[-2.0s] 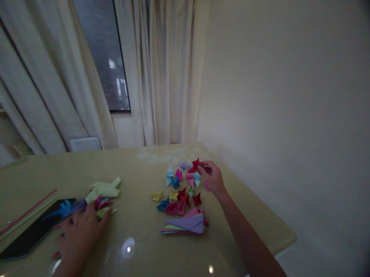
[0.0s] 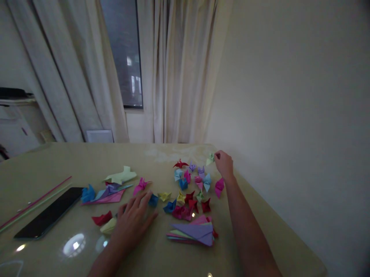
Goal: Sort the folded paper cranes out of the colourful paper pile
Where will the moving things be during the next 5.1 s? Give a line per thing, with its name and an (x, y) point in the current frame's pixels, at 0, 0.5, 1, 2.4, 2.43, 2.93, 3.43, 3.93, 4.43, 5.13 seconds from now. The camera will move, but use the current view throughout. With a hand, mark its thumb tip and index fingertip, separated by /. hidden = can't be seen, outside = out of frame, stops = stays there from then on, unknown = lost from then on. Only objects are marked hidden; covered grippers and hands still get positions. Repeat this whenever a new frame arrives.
light green paper crane: (211, 159) (212, 168) stops
bright pink paper crane: (141, 185) (141, 185) (143, 182) (204, 159) stops
blue origami flower: (153, 200) (148, 195) (175, 179) (177, 198) stops
light blue origami flower: hidden (121, 207) (121, 207) (146, 198) (147, 198) (175, 172) (181, 216) stops
red origami flower: (102, 219) (102, 219) (102, 219) hidden hidden hidden (139, 195) (147, 193) (146, 195) (158, 194)
left hand: (152, 208)/(153, 193) (152, 198)/(149, 185) (147, 193)/(147, 182) (147, 190)/(149, 188) (147, 189)/(149, 186) (144, 191)/(142, 185) (145, 191)/(146, 184) (154, 192)/(149, 178) (154, 192)/(149, 179) (163, 201)/(151, 179)
right hand: (215, 155)/(213, 155) (173, 168)/(173, 165) (170, 184)/(169, 181) (174, 173)/(174, 163) (166, 180)/(166, 169) (171, 178)/(169, 173) (184, 165)/(188, 160) (190, 166)/(190, 165) (193, 178)/(191, 179) (158, 201)/(155, 195)

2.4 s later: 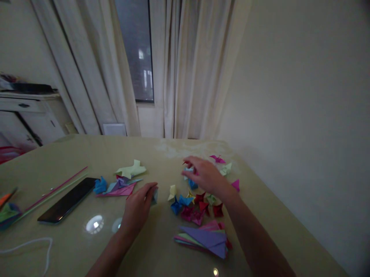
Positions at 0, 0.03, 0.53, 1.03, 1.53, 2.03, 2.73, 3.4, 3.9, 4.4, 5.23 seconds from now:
light blue origami flower: (154, 196) (154, 196) (184, 172) (191, 223) stops
red origami flower: hidden hidden hidden (147, 192) (154, 192) (154, 194) (166, 194) (189, 183) hidden hidden hidden
yellow-green origami flower: (116, 222) (116, 222) (116, 222) (116, 222) (116, 222) (116, 222) (116, 222) hidden hidden (154, 206) (153, 192)
left hand: (154, 188)/(157, 186) (155, 188)/(157, 184) (151, 189)/(150, 182) (153, 188)/(154, 181) (161, 191)/(157, 176) (161, 192)/(157, 177) (171, 202)/(159, 177) (145, 198)/(145, 194) (159, 188)/(162, 191) (157, 189)/(162, 191) (158, 191)/(160, 188)
right hand: (184, 172)/(184, 161) (175, 180)/(175, 168) (180, 178)/(178, 172) (194, 163)/(198, 159) (201, 166)/(201, 164) (204, 178)/(201, 179) (166, 203)/(163, 196) (192, 181)/(191, 183) (159, 214)/(159, 196) (157, 201)/(156, 198) (159, 194)/(160, 192)

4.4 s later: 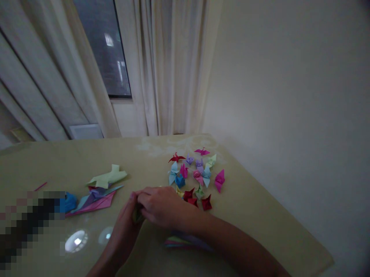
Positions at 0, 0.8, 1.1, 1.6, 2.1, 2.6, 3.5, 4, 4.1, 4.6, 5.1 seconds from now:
yellow-green origami flower: (138, 213) (135, 198) (136, 198) (138, 203) (137, 205) (137, 206) (145, 198) (174, 190) (175, 193) (180, 190) (184, 187)
lavender paper crane: (95, 194) (95, 194) (95, 194) (95, 194) (95, 194) (95, 194) (95, 194) (109, 193) (111, 193) (128, 196) (140, 197)
dark red origami flower: (93, 189) (93, 189) (93, 189) (93, 189) (93, 189) (93, 189) (93, 189) (93, 189) (101, 187) (100, 190) (100, 190)
light blue paper airplane: (110, 190) (110, 190) (110, 190) (110, 190) (110, 190) (110, 190) (110, 190) (120, 193) (122, 193) (105, 200) (105, 200)
left hand: (139, 195)/(146, 195) (141, 196)/(144, 192) (140, 196)/(146, 196) (139, 194)/(144, 196) (130, 196)/(133, 200) (138, 199)/(141, 200) (141, 194)/(149, 196) (112, 193)/(107, 185) (115, 192)/(112, 184) (130, 188)/(129, 181) (135, 190)/(145, 187)
right hand: (140, 208)/(140, 204) (142, 200)/(143, 198) (141, 202)/(143, 199) (139, 205)/(145, 202) (137, 209)/(143, 203) (138, 210)/(142, 203) (148, 196)/(150, 197) (179, 186)/(180, 189) (180, 188)/(182, 191) (153, 198)/(155, 194) (143, 201)/(143, 197)

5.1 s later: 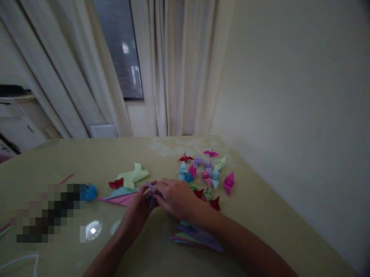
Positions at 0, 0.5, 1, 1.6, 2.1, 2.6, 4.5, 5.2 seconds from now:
lavender paper crane: (151, 192) (152, 191) (154, 195) (151, 197) (152, 197) (153, 207) (187, 156) (201, 154)
left hand: (147, 185)/(156, 183) (149, 188)/(149, 181) (153, 191)/(152, 190) (152, 192)/(151, 189) (149, 194)/(149, 190) (152, 194)/(149, 192) (123, 187)/(118, 182) (118, 188)/(111, 181)
right hand: (154, 196)/(154, 193) (156, 194)/(160, 192) (154, 193)/(158, 191) (153, 200)/(152, 194) (147, 203)/(147, 194) (149, 201)/(149, 197) (194, 158)/(193, 155) (207, 149)/(204, 150)

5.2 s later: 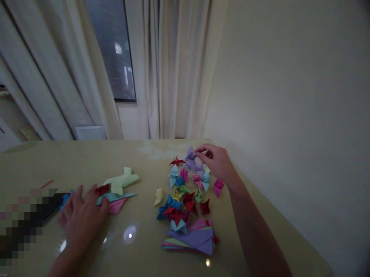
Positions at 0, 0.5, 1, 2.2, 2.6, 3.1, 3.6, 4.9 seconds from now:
lavender paper crane: (191, 158) (225, 167) (220, 168) stops
dark red origami flower: (103, 189) (103, 189) hidden (169, 179) (174, 184) (173, 193) stops
blue paper crane: (68, 199) (68, 199) (68, 199) (68, 199) (68, 199) (92, 194) (140, 193) (142, 204)
pink paper airplane: (116, 205) (116, 205) (116, 205) (110, 205) (118, 207) (102, 213) stops
light blue paper airplane: (114, 197) (114, 197) (114, 197) (116, 197) (121, 191) (125, 192) stops
right hand: (197, 153)/(194, 153) (229, 162)/(226, 162) (224, 166)/(220, 165) (171, 178)/(168, 179) (179, 180)/(172, 181) (176, 188)/(175, 186) (153, 194)/(154, 181) (147, 195)/(146, 193)

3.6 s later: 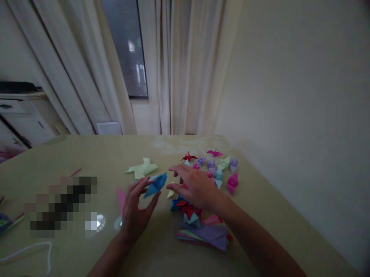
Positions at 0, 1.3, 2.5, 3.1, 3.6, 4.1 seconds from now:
blue paper crane: (156, 185) (159, 195) (157, 191) (157, 188) stops
left hand: (156, 192)/(147, 178) (158, 198)/(159, 192) (157, 195)/(158, 193) (157, 196)/(159, 196) stops
right hand: (168, 187)/(169, 175) (163, 187)/(162, 186) (160, 190)/(158, 189) (201, 172)/(200, 170) (211, 175)/(209, 174) (205, 171)/(205, 173)

